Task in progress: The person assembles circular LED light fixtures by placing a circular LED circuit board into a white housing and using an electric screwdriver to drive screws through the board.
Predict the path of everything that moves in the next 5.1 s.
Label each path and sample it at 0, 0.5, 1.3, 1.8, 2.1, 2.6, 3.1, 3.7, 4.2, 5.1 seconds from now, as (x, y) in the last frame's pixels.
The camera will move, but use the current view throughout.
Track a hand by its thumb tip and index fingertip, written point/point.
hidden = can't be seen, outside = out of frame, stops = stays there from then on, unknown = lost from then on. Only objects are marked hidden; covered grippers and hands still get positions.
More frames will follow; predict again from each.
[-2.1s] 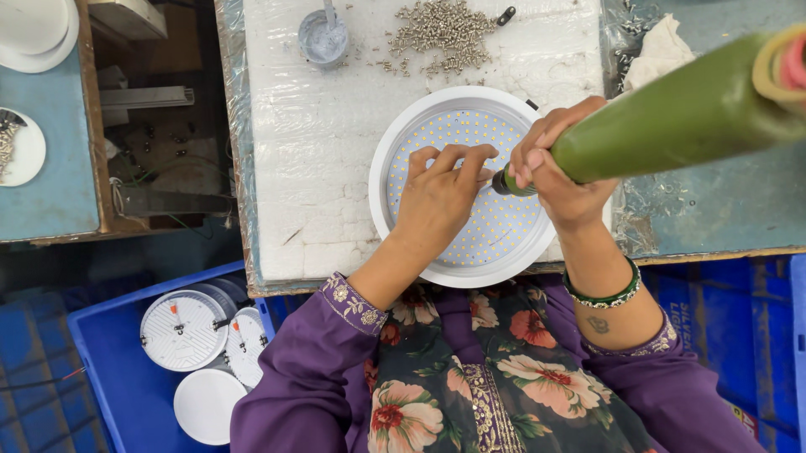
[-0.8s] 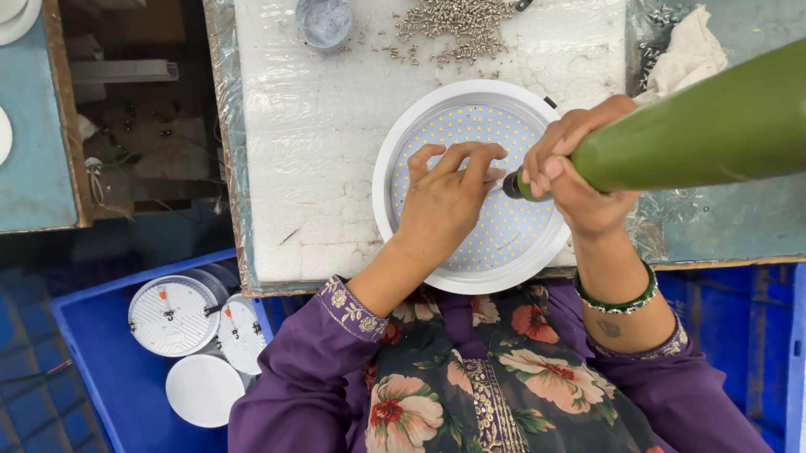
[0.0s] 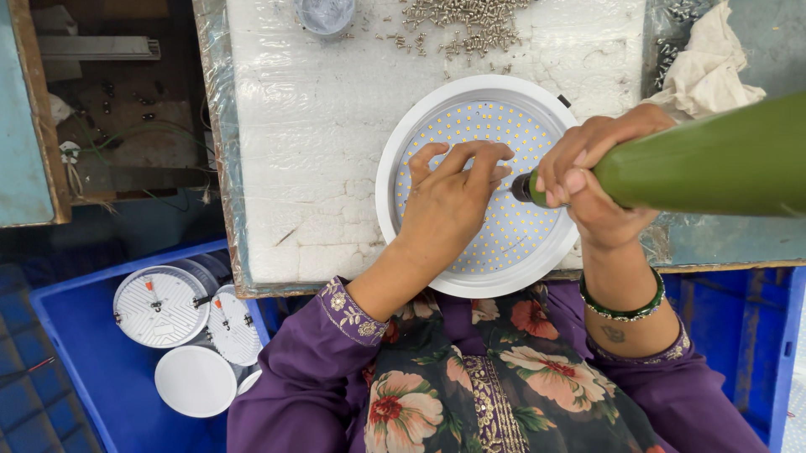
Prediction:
green electric screwdriver: (678, 165) (682, 166) (775, 177) outside outside outside outside outside outside (777, 158)
small silver screw: hidden hidden hidden (454, 123) (470, 137) (553, 199) (567, 197) (574, 190) (564, 173) hidden
left hand: (502, 179)/(505, 159) (503, 175)/(503, 158) (419, 45)/(414, 22) (461, 127)/(461, 116) (483, 144)/(488, 130) (546, 199)/(553, 159) (557, 195)/(565, 154) (563, 186)/(577, 143) (556, 168)/(588, 125) (542, 165)/(577, 124)
right hand: (559, 161)/(588, 155) (562, 168)/(590, 161) (692, 172)/(717, 154) (684, 168)/(714, 159) (677, 174)/(710, 161) (714, 193)/(739, 178) (738, 195)/(774, 176) (737, 188)/(768, 174) (673, 166)/(701, 158) (643, 148)/(673, 145)

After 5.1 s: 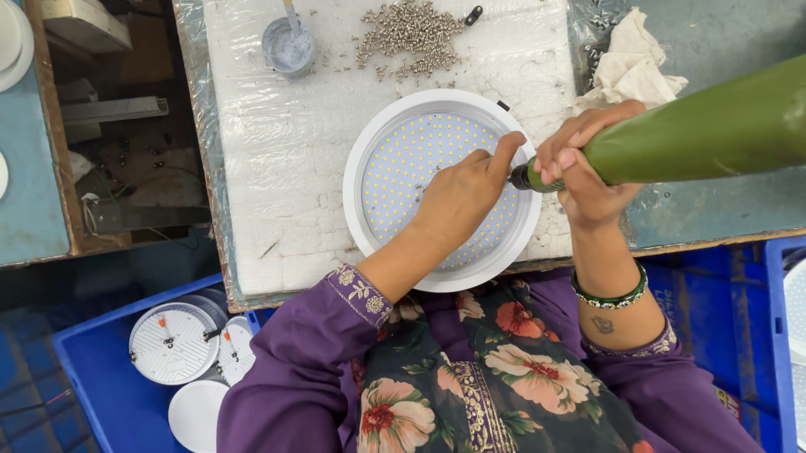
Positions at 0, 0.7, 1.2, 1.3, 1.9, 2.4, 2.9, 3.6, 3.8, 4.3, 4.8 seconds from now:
green electric screwdriver: (667, 140) (665, 137) (660, 135) (658, 132) (625, 115) (624, 122) (578, 35) (482, 9) (475, 9) (497, 6) (618, 68)
small silver screw: (419, 190) (419, 190) (424, 183) (422, 183) (454, 189) (460, 189) (440, 123) hidden hidden hidden (432, 117)
left hand: (495, 176)/(515, 136) (427, 223)/(425, 210) (418, 189)/(416, 182) (411, 191)/(414, 181) (448, 193)/(453, 178) (453, 191)/(454, 179) (438, 126)/(433, 88) (417, 107)/(412, 70) (409, 108)/(399, 85) (391, 96)/(393, 76) (391, 57)/(390, 51)
right hand: (561, 146)/(585, 140) (556, 164)/(578, 153) (537, 178)/(560, 164) (534, 177)/(558, 162) (520, 143)/(545, 114) (520, 142)/(546, 119) (477, 59)/(500, 43) (424, 31)/(440, 32) (419, 34)/(434, 31) (434, 30)/(449, 23) (508, 130)/(527, 113)

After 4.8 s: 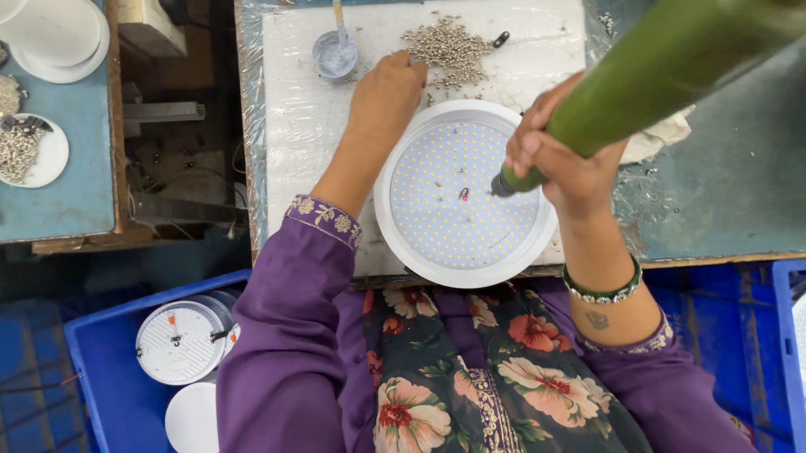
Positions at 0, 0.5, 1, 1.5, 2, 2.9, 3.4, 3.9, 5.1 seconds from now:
green electric screwdriver: (623, 91) (663, 168) (663, 196) (654, 209) (642, 249) (626, 257) (615, 251) (615, 256) (658, 230)
small silver screw: hidden (470, 227) (485, 239) (482, 243) (474, 257) hidden hidden hidden (484, 258)
left hand: (418, 85)/(419, 80) (466, 229)/(462, 198) (479, 237)/(469, 202) (474, 240)/(465, 206) (472, 256)/(478, 221) (468, 278)/(472, 237) (465, 294)/(453, 261) (471, 293)/(457, 264) (475, 262)/(475, 255)
right hand: (530, 139)/(546, 125) (552, 202)/(568, 186) (557, 217)/(575, 200) (559, 221)/(577, 209) (519, 256)/(544, 237) (506, 256)/(527, 245) (509, 250)/(531, 242) (532, 255)/(556, 244) (547, 250)/(568, 231)

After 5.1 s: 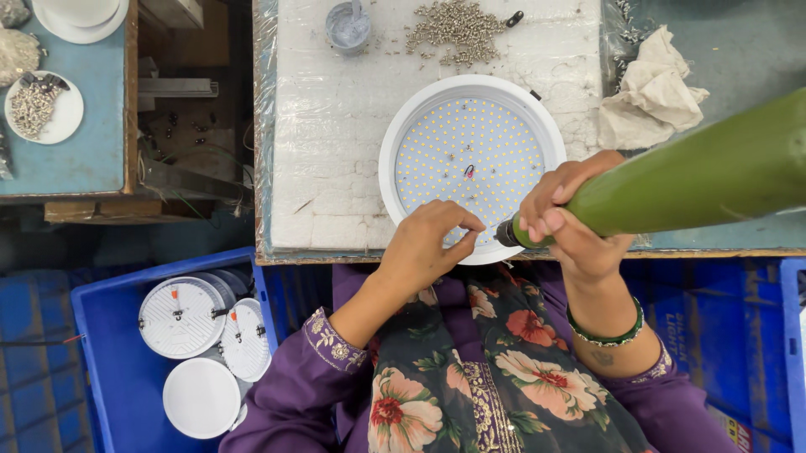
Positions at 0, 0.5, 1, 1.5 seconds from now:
green electric screwdriver: (661, 187) (647, 189) (645, 206) (634, 212)
left hand: (476, 234)/(476, 227) (479, 235)/(482, 202) stops
right hand: (548, 210)/(570, 193) (545, 205)/(565, 193) (526, 216)/(549, 200) (509, 219)/(530, 209)

